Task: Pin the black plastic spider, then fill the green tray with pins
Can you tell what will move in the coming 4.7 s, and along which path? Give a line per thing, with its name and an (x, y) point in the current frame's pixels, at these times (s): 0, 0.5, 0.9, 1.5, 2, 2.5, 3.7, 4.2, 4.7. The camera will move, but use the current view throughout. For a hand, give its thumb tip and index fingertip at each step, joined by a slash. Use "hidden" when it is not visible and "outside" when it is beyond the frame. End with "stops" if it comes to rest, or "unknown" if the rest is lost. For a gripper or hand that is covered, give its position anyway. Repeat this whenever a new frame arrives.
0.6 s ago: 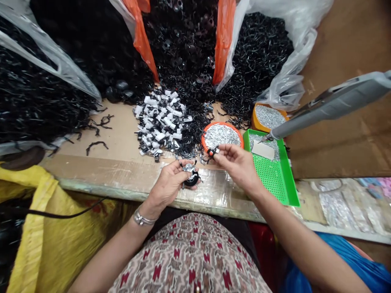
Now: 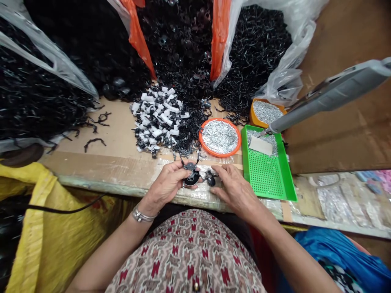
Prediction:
black plastic spider: (191, 174) (193, 175) (197, 180) (199, 178) (195, 177) (197, 178) (224, 192) (231, 193) (230, 191)
small black plastic spider cover: (210, 177) (214, 173) (202, 176) (200, 176) (196, 174) (197, 177) (224, 187) (231, 187) (230, 185)
gray electric screwdriver: (330, 95) (330, 95) (330, 95) (330, 95) (330, 95) (330, 95) hidden (378, 157) (370, 158)
left hand: (195, 172)/(195, 166) (197, 173)/(199, 166) (204, 177)/(207, 170) (197, 187)/(212, 170) (198, 172)/(198, 171) (199, 172)/(197, 169) (232, 196)/(228, 184) (240, 196)/(233, 188) (240, 193)/(232, 186)
right hand: (215, 186)/(210, 170) (212, 182)/(213, 166) (201, 185)/(201, 167) (201, 186)/(201, 170) (204, 179)/(205, 163) (194, 184)/(197, 169) unknown

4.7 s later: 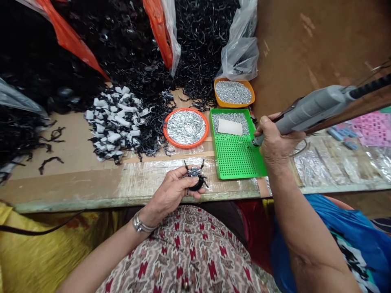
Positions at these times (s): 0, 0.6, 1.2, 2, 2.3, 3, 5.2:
gray electric screwdriver: (305, 112) (318, 108) (259, 143) (247, 140) (243, 139) (306, 114) hidden
right hand: (263, 116)/(264, 121) (269, 111)/(270, 116) (209, 147)/(219, 142) unknown

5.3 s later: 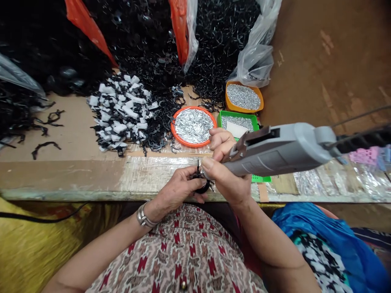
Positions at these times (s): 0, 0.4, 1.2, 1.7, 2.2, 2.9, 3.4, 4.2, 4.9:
black plastic spider: (201, 181) (203, 182) (203, 181) (203, 180) (201, 179) (201, 180) (198, 180) (195, 181) (109, 248)
small black plastic spider cover: (199, 175) (204, 176) (203, 175) (203, 175) (201, 173) (201, 174) (199, 174) (196, 175) (110, 244)
gray electric screwdriver: hidden (353, 137) (328, 138) (345, 134) hidden hidden hidden hidden (295, 98)

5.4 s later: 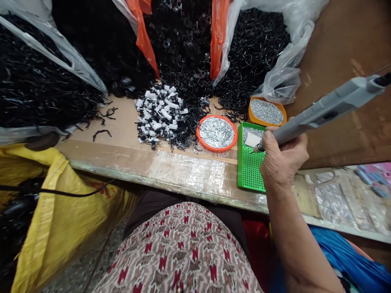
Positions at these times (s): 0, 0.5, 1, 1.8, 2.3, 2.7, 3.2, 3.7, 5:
gray electric screwdriver: (319, 112) (321, 107) (321, 93) stops
white scraper card: (252, 140) (252, 140) (255, 141) (270, 134) (266, 143) (260, 150) (230, 173) (260, 146) (241, 167)
green perforated tray: (258, 157) (258, 157) (258, 157) (262, 160) (246, 171) (244, 170) (247, 171) (242, 171) (246, 170)
right hand: (266, 132)/(277, 128) (275, 134)/(286, 120) (257, 143)/(264, 127) (274, 137)/(270, 137) (270, 145)/(265, 148) (264, 153)/(260, 156) (239, 176)/(233, 173) (263, 146)/(257, 147) (247, 174)/(245, 181)

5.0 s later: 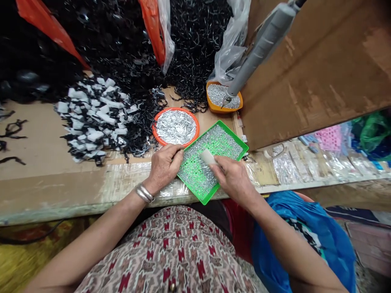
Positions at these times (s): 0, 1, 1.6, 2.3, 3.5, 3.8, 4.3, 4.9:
white scraper card: (208, 158) (216, 132) (188, 170) (226, 144) (219, 136) (191, 166) (227, 131) (187, 167)
right hand: (212, 165)/(213, 172) (220, 136)/(219, 141) (192, 172)/(196, 180) (229, 150)/(228, 153) (222, 141)/(220, 143) (193, 170)/(192, 177) (230, 137)/(227, 136) (188, 170)/(190, 177)

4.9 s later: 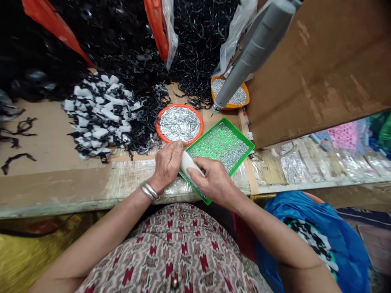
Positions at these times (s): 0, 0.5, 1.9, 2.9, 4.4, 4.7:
white scraper card: (190, 165) (238, 132) (198, 159) (200, 172) (233, 136) (222, 146)
right hand: (192, 168)/(193, 175) (243, 137)/(242, 140) (201, 165)/(200, 170) (205, 179)/(203, 184) (236, 139)/(235, 139) (224, 152)/(222, 152)

